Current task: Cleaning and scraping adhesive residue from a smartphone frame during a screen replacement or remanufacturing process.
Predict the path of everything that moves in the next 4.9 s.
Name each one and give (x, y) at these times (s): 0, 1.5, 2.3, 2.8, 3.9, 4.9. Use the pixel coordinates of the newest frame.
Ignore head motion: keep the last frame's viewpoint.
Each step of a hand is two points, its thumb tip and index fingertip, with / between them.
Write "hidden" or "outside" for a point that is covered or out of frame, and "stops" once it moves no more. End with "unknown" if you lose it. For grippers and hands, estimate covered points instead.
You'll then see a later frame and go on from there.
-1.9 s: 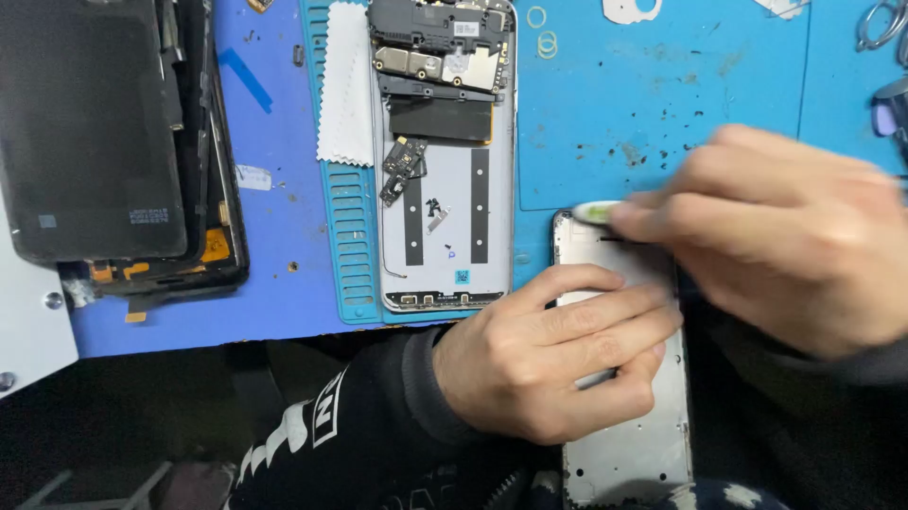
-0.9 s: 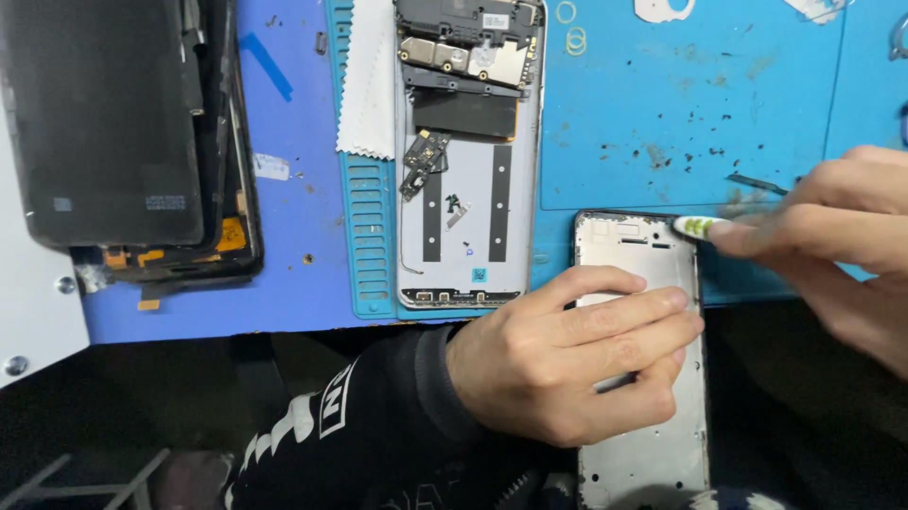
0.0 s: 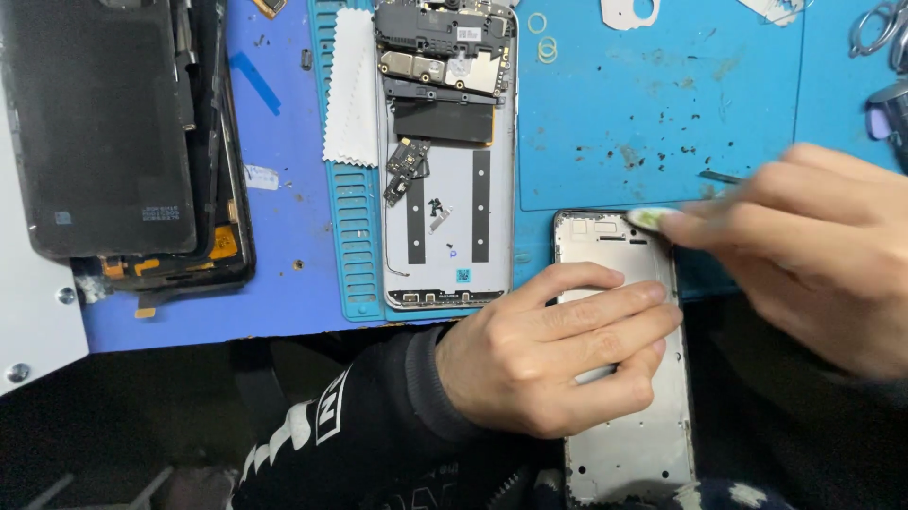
smartphone frame with silver plate: (623, 360) (747, 346) (716, 287) (701, 301) (729, 300) (720, 307)
white and green toothbrush: (678, 224) (863, 338) (844, 292) (845, 299) (897, 199) outside
metal scraper tool: (726, 178) (726, 178) (726, 178) (726, 178) (726, 178) outside
left hand: (650, 338)/(624, 354) (734, 392)/(746, 373) (739, 341)/(764, 303) (726, 361)/(748, 328) (751, 354)/(777, 321) (764, 328)/(772, 303)
right hand: (713, 267)/(681, 236) (828, 323)/(865, 303) (849, 327)/(826, 317) (818, 311)/(831, 280) outside outside

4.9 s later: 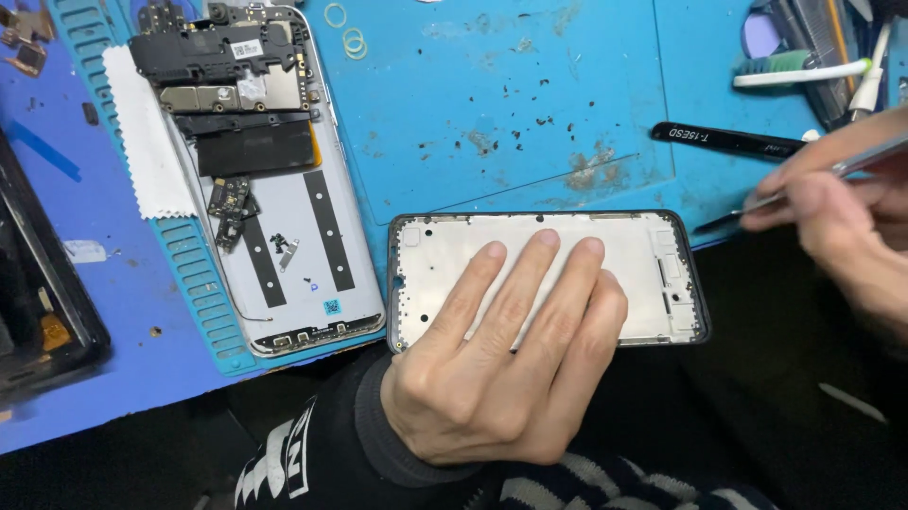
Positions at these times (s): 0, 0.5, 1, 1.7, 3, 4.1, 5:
metal scraper tool: (830, 174) (835, 231) (788, 240) (793, 251) (796, 253) (819, 206) (789, 201)
left hand: (592, 294)/(596, 266) (582, 303)/(590, 271) (574, 305)/(582, 274) stops
right hand: (828, 192)/(828, 180) (760, 221)/(790, 206) (720, 227)/(738, 219) (738, 269)/(745, 255) (732, 236)/(751, 241) (748, 208)/(748, 206) (705, 187)/(725, 190)

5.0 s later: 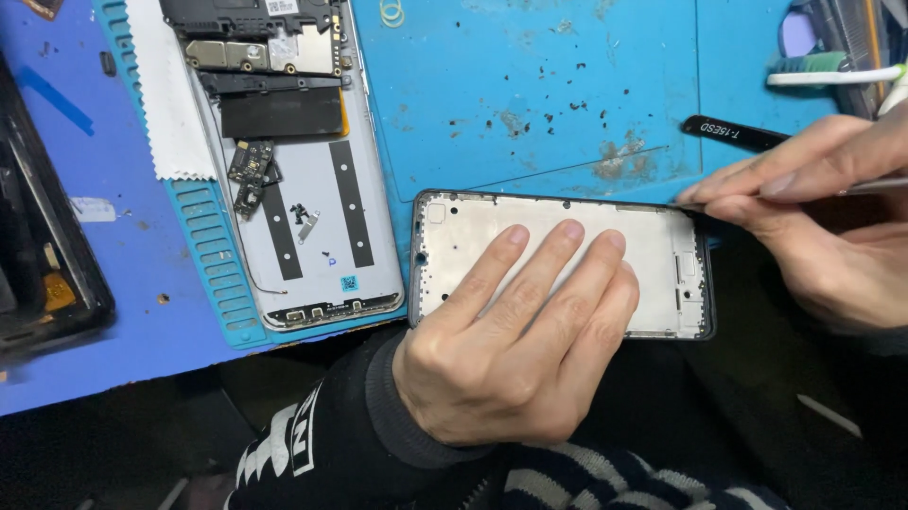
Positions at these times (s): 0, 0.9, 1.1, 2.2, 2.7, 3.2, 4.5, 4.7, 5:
metal scraper tool: (837, 191) (851, 221) (846, 207) (852, 218) (787, 179) (709, 254) (862, 220) (885, 215) (862, 273)
right hand: (729, 183)/(750, 187) (757, 208)/(792, 199) (743, 195)/(769, 185) (753, 197)/(773, 201) (718, 219)/(713, 197) (712, 214)/(697, 187) unknown

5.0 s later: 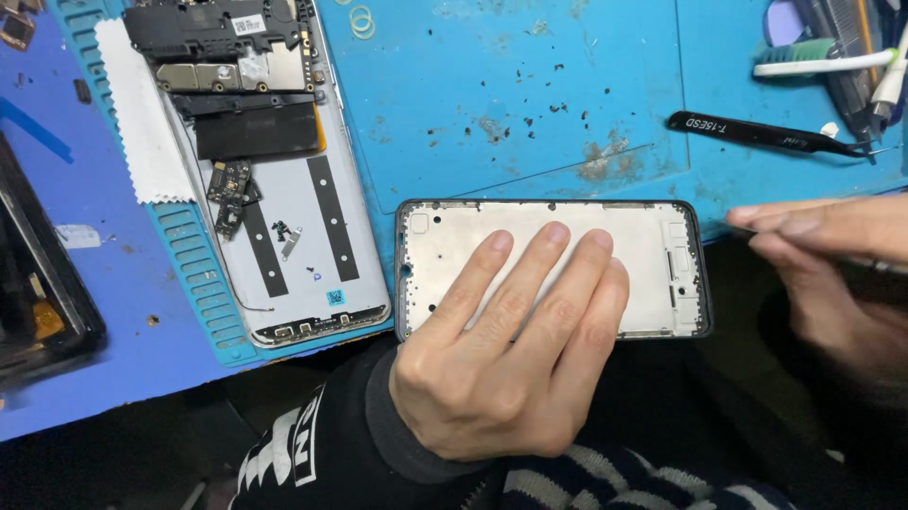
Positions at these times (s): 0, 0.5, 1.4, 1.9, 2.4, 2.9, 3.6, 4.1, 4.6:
smartphone frame with silver plate: (552, 269) (544, 273) (534, 271) stops
metal scraper tool: (851, 256) (805, 325) (774, 299) (759, 274) (863, 256) (772, 266) (788, 247) (791, 237) (801, 231)
left hand: (591, 293)/(604, 258) (589, 299)/(598, 259) (584, 299)/(590, 266) (585, 300)/(594, 267) (581, 299)/(590, 271) (582, 301)/(591, 269) (578, 307)/(587, 276) stops
right hand: (780, 225)/(783, 216) (716, 259)/(733, 247) (705, 277)/(698, 258) (703, 253)/(704, 241) (803, 243)/(796, 221) (716, 249)/(722, 238) (711, 234)/(737, 233) (706, 225)/(734, 231) (733, 213)/(716, 231)

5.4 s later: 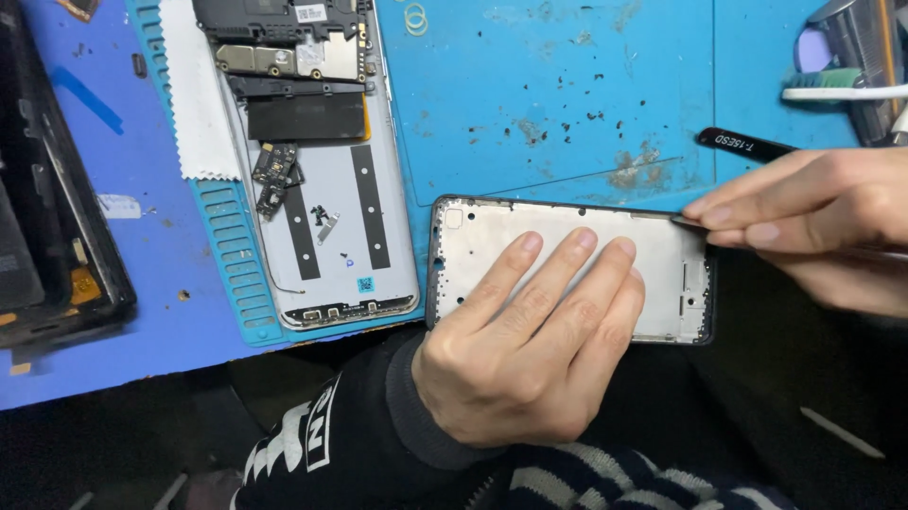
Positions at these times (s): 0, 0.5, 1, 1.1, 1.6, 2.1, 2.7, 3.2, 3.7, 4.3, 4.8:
metal scraper tool: (823, 246) (831, 237) (827, 232) (842, 229) (842, 236) (831, 242) (828, 268) (836, 263) (828, 278) (830, 281) (829, 234)
right hand: (737, 226)/(738, 245) (720, 227)/(760, 225) (727, 215)/(782, 200) (731, 211)/(780, 192) (732, 215)/(781, 198) (731, 221)/(782, 205) (712, 230)/(765, 224) (720, 227)/(762, 228) (714, 235)/(757, 236) (730, 240)/(749, 242) unknown

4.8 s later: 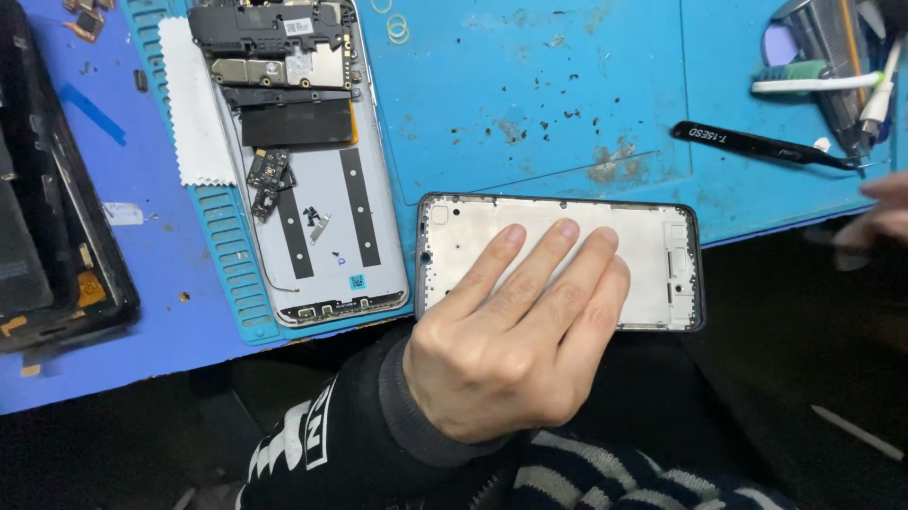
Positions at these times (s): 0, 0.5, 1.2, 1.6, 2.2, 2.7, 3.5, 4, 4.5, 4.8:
metal scraper tool: (806, 222) (807, 192) (816, 245) (810, 255) (809, 251) (793, 255) (772, 268) (781, 264) (781, 249) (746, 246)
left hand: (593, 289)/(605, 259) (596, 288)/(617, 257) (596, 284)/(613, 254) (599, 288)/(613, 257) (598, 291)/(611, 260) (599, 290)/(609, 260) (598, 288)/(608, 263) (596, 292)/(605, 264) (594, 294)/(601, 265) (592, 307)/(600, 269)

